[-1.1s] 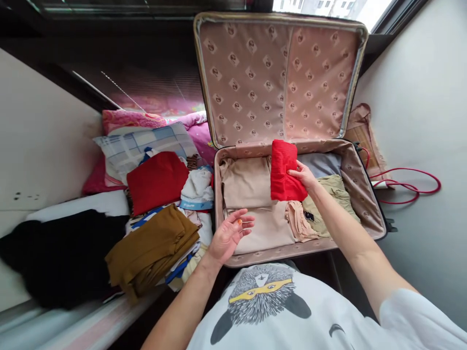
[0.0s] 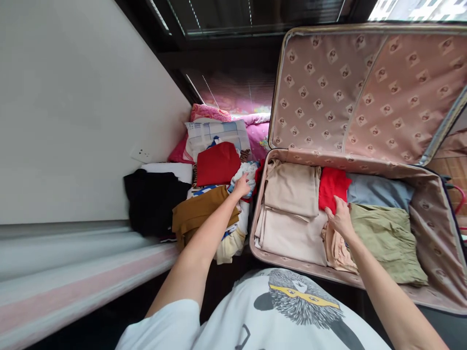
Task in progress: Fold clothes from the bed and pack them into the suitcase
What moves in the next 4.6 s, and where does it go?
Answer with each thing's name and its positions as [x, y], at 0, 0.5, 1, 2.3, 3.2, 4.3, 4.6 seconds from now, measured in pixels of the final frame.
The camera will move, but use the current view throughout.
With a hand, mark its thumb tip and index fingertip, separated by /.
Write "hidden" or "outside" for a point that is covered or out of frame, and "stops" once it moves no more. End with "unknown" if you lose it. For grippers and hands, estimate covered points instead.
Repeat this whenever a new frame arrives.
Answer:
white underwear with blue waistband: [243, 179] [241, 179] hidden [305, 218] [325, 262] [333, 237] [326, 235]
white underwear with blue waistband: hidden hidden [244, 179] [243, 173] [321, 237] [344, 226] [335, 221]
right hand: [326, 207]/[331, 195] [306, 206]/[308, 198] [272, 201]/[272, 194] [307, 225]/[305, 218] [320, 256]/[321, 222] [347, 241]/[350, 227] [328, 237]/[331, 220]

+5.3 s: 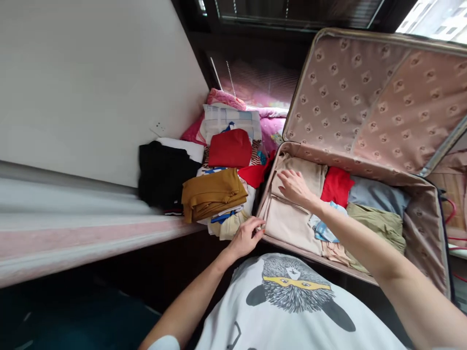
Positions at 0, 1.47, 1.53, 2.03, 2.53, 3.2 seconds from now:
bright red folded garment: [253, 175] [292, 173] [300, 189] [355, 209] [342, 184] [336, 184]
left hand: [263, 230]/[268, 225] [279, 188]/[263, 163] [292, 190]/[278, 169] [352, 212]/[344, 210] [341, 195]/[334, 188] unknown
right hand: [281, 186]/[278, 180] [318, 180]/[312, 162] [324, 195]/[318, 179] [380, 202]/[369, 190] [356, 175]/[350, 169] [349, 185]/[346, 174]

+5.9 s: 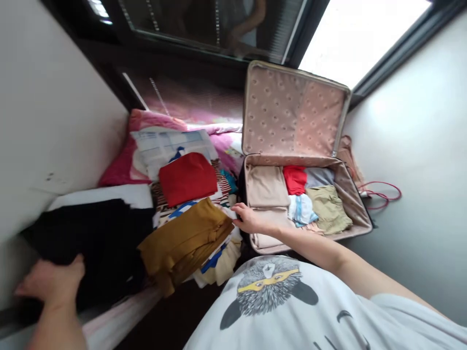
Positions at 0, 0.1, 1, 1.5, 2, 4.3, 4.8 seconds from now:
black pants: hidden hidden [299, 214] [335, 203] [322, 184] [324, 188] [324, 188]
right hand: [234, 221]/[228, 211] [236, 220]/[231, 210] [332, 213]/[294, 188] [351, 220]/[340, 214] unknown

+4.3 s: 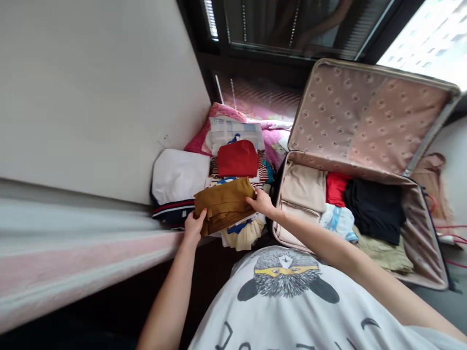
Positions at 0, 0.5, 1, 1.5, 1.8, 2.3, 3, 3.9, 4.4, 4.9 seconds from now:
mustard brown garment: [225, 204] [229, 202] [226, 204] [228, 207] [302, 191] [307, 179] stops
plain white folded garment: hidden hidden hidden hidden [231, 202] [231, 202] [231, 202] [229, 204] [195, 200] [186, 213]
white shirt with blue print: hidden hidden hidden hidden [226, 182] [226, 182] [226, 182] [226, 182] [236, 200] [237, 199]
left hand: [204, 209]/[200, 209] [214, 211]/[208, 210] [214, 214]/[202, 207] [228, 215]/[220, 202] [294, 191]/[285, 180] unknown
right hand: [247, 199]/[251, 194] [249, 201]/[254, 193] [245, 198]/[250, 189] [258, 199]/[257, 188] [326, 197]/[324, 188] [321, 184]/[327, 175] [313, 202]/[313, 194] [251, 202]/[254, 203] [236, 190]/[240, 189] [241, 199]/[243, 196]

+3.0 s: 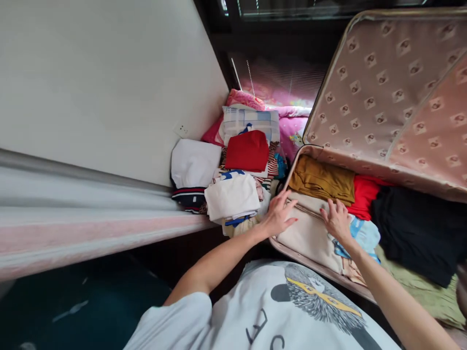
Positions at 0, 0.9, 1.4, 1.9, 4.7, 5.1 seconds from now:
plain white folded garment: [232, 196] [228, 197] [196, 189] [191, 200] [265, 196] [263, 195]
white shirt with blue print: [232, 176] [232, 176] [238, 194] [240, 192] [459, 292] [436, 291]
left hand: [295, 218]/[296, 200] [230, 218]/[216, 199] [187, 195]/[189, 191] [174, 204]/[180, 195] [258, 192]/[263, 182] [257, 194]/[254, 176]
right hand: [323, 208]/[327, 198] [248, 199]/[251, 200] [233, 186]/[237, 185] [240, 195]/[244, 191] [465, 292]/[457, 283] [410, 277]/[412, 274]

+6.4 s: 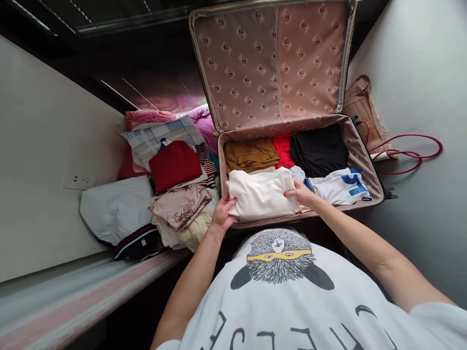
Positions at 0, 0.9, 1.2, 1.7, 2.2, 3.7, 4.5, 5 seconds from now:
plain white folded garment: [262, 193] [308, 190] [336, 185] [328, 187] [332, 192] stops
pink floral satin garment: [181, 206] [181, 206] [181, 206] [181, 206] [181, 206] [160, 202] [253, 199] [254, 197]
left hand: [237, 200]/[234, 189] [287, 203]/[282, 187] [312, 198]/[308, 183] [321, 207]/[329, 193] [302, 206]/[304, 199] [174, 200]/[181, 184] [250, 203]/[253, 193] [188, 226]/[183, 220]
right hand: [286, 195]/[284, 183] [331, 188]/[326, 175] [363, 187]/[366, 169] [330, 192]/[339, 173] [332, 189]/[337, 180] [194, 179]/[194, 179] [261, 202]/[250, 190] [246, 202]/[238, 191]

